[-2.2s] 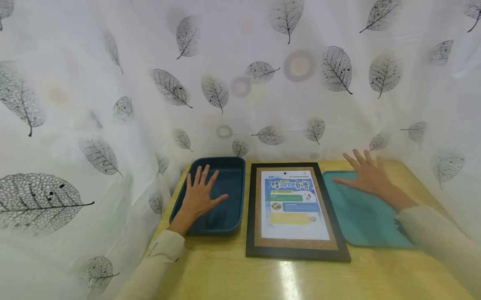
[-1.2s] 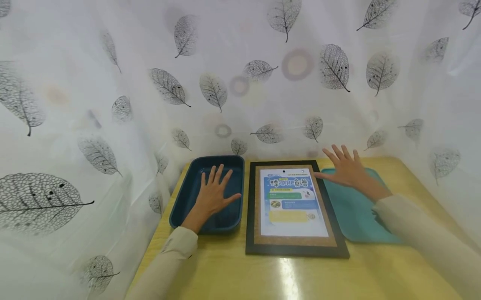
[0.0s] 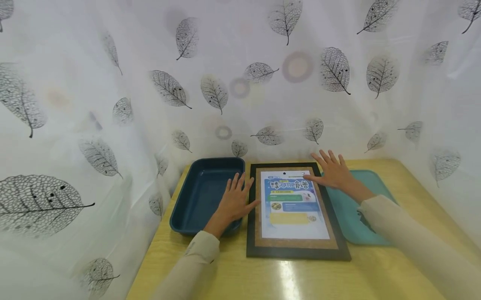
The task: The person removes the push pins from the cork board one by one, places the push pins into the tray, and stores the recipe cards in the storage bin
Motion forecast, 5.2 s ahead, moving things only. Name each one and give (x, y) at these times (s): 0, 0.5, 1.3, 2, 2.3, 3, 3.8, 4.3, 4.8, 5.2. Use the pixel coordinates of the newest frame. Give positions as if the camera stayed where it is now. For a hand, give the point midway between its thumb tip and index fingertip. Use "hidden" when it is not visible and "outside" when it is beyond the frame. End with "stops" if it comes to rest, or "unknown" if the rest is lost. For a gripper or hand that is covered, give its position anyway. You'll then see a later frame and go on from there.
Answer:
left hand: (256, 189) (261, 192) (270, 195) (275, 196) (274, 198) (274, 202) stops
right hand: (309, 166) (307, 168) (305, 171) (301, 173) (300, 174) (299, 175) (293, 175) (289, 174) (285, 174) (284, 174)

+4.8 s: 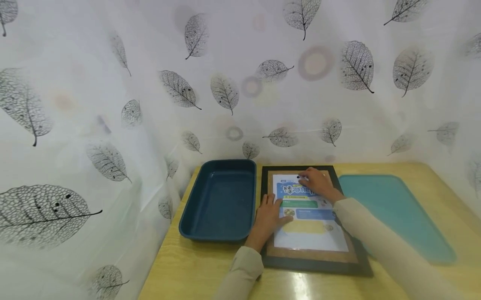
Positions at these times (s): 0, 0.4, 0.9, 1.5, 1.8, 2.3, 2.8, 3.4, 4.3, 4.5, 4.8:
black push pin: (298, 177) (299, 176) (299, 177) (299, 177) (299, 177) (302, 176) (309, 174) (327, 174) (344, 179) stops
right hand: (299, 178) (298, 178) (298, 178) (299, 179) (299, 179) (302, 177) (309, 175) (330, 176) (345, 181) stops

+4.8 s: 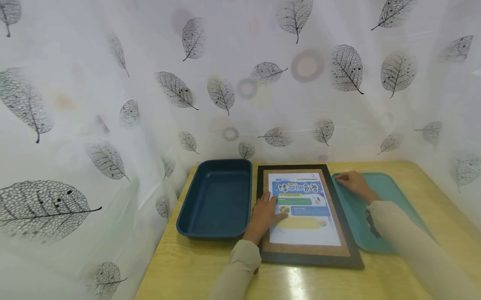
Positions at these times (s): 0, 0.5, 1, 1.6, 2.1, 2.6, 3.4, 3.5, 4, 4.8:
black push pin: (336, 178) (331, 174) (319, 173) (313, 175) (313, 175) (313, 175) (314, 175) (314, 175) (316, 173) (332, 175)
right hand: (338, 180) (333, 175) (319, 175) (312, 176) (313, 175) (314, 176) (314, 177) (314, 177) (317, 175) (332, 176)

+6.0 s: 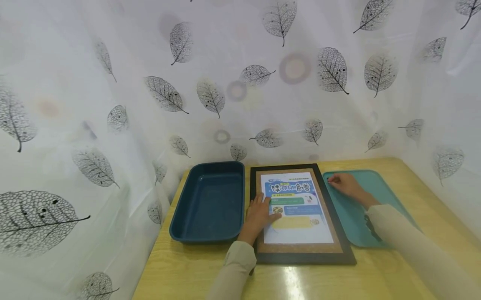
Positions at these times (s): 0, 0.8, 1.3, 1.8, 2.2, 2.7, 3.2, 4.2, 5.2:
right hand: (330, 183) (329, 183) (330, 183) (330, 183) (329, 184) (330, 182) (327, 182) (317, 187) (312, 191)

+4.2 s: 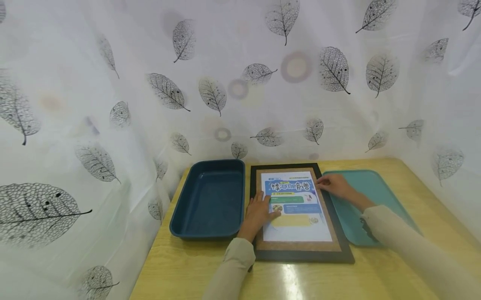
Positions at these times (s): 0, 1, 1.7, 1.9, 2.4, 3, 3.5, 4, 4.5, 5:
right hand: (317, 186) (312, 190) stops

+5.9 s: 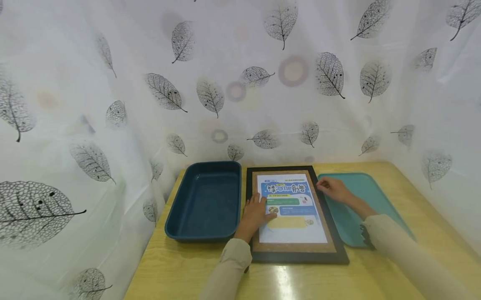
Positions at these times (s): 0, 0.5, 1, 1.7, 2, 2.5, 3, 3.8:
small push pin: (317, 184) (322, 184) (326, 187) (326, 190) (327, 191) (327, 192) (327, 191) hidden
right hand: (318, 187) (323, 187) (327, 189) (327, 192) (326, 192) (327, 192) (327, 191) (320, 190)

